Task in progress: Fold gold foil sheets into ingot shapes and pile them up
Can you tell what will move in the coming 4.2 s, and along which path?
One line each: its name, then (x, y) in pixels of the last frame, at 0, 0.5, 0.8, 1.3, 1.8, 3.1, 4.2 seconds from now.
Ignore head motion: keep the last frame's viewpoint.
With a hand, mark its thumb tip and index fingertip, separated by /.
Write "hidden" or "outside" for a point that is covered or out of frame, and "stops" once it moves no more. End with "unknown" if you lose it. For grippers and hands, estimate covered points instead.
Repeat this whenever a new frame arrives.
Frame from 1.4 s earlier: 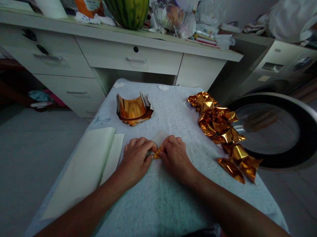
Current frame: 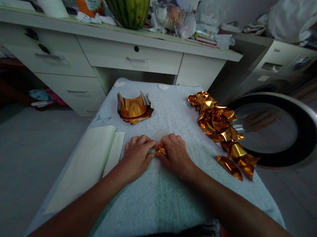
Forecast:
gold foil sheet with white backing: (159, 150) (160, 149) (161, 148) (162, 148) (161, 142) (162, 136) (159, 140)
left hand: (151, 153)/(158, 150) (151, 154)/(159, 150) (151, 154)/(158, 151) (155, 153)/(157, 151) (154, 150)/(153, 131) (152, 137)/(152, 138) (148, 136)/(148, 147)
right hand: (160, 152)/(161, 149) (168, 152)/(160, 142) (173, 149)/(168, 138) (167, 142)/(167, 135) (168, 140)/(168, 133) (170, 144)/(167, 142) (169, 152)/(164, 149)

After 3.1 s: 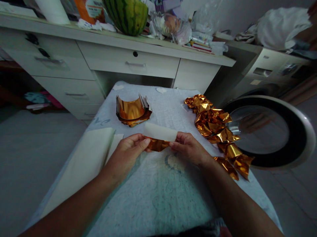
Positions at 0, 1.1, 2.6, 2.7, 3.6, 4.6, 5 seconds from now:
gold foil sheet with white backing: (159, 138) (157, 141) (154, 146) stops
left hand: (150, 139)/(151, 139) (146, 137)/(146, 148) (150, 147)/(156, 142) (150, 148)/(156, 143) (148, 155)/(151, 157) (150, 155)/(151, 158) (151, 157)/(152, 158)
right hand: (168, 145)/(165, 143) (166, 153)/(162, 150) (160, 160)/(157, 162) (157, 161)/(154, 164) (156, 154)/(158, 156) (157, 154)/(158, 155) (158, 154)/(158, 153)

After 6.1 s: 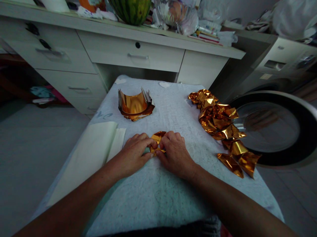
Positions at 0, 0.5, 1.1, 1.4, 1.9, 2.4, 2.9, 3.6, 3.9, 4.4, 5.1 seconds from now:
gold foil sheet with white backing: (158, 144) (158, 143) (158, 144) (159, 143) (159, 145) (159, 147) (160, 137) (159, 141) (159, 141) (161, 141) (161, 142)
left hand: (153, 153)/(155, 152) (153, 152)/(155, 150) (151, 154)/(155, 151) (151, 154)/(156, 151) (153, 150)/(155, 151) (152, 150)/(153, 141) (153, 144)/(154, 135) (148, 136)/(150, 130) (149, 140)/(154, 137) (152, 143)/(162, 140) (157, 156)/(161, 152)
right hand: (158, 150)/(160, 148) (157, 151)/(160, 148) (167, 149)/(164, 135) (172, 147)/(169, 133) (165, 135)/(161, 137) (168, 139)/(164, 138) (171, 135)/(171, 135) (168, 143)/(168, 141) (169, 144)/(166, 144) (168, 152)/(167, 150) (167, 158)/(165, 155)

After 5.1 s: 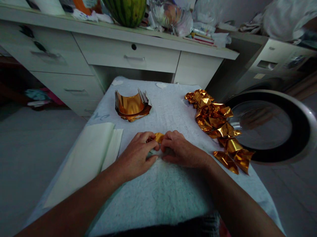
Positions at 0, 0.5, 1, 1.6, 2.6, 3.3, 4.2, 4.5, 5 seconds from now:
left hand: (155, 155)/(158, 152) (157, 152)/(158, 154) (158, 150)/(159, 153) (157, 147)/(158, 150) (157, 146)/(157, 150) (156, 146)/(157, 150) (156, 146)/(157, 147) (156, 147)/(158, 148) (155, 150)/(158, 148)
right hand: (164, 158)/(163, 154) (164, 161)/(163, 153) (164, 150)/(165, 151) (172, 144)/(165, 145) (167, 147)/(164, 146) (167, 147)/(163, 146) (167, 147)/(163, 145) (167, 147)/(163, 145) (159, 148)/(161, 144)

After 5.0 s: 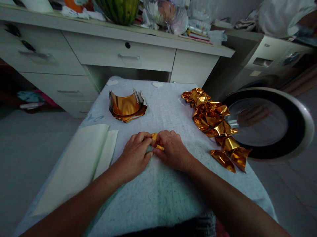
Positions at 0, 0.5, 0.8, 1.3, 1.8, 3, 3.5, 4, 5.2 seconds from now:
left hand: (151, 151)/(155, 148) (150, 152)/(155, 148) (149, 152)/(155, 148) (148, 155)/(156, 148) (140, 156)/(152, 147) (146, 146)/(149, 147) (149, 148)/(151, 148) (151, 149)/(152, 150) (151, 146)/(146, 150)
right hand: (155, 149)/(158, 145) (165, 148)/(154, 139) (168, 150)/(156, 137) (159, 152)/(159, 151) (158, 149)/(158, 152) (167, 147)/(163, 148) (168, 146)/(164, 148) (165, 148)/(163, 149) (164, 146)/(168, 151)

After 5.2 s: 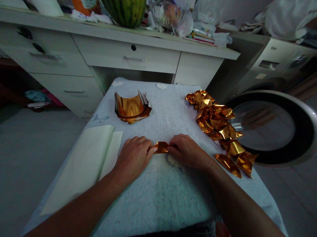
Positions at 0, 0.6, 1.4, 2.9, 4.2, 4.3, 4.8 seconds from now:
left hand: (155, 148)/(150, 152) (154, 148)/(148, 154) (150, 149)/(157, 147) stops
right hand: (168, 148)/(172, 153) (170, 146)/(174, 152) (162, 149)/(160, 151) (167, 147)/(170, 127) (160, 146)/(166, 125) (157, 148)/(164, 126) (170, 149)/(170, 126)

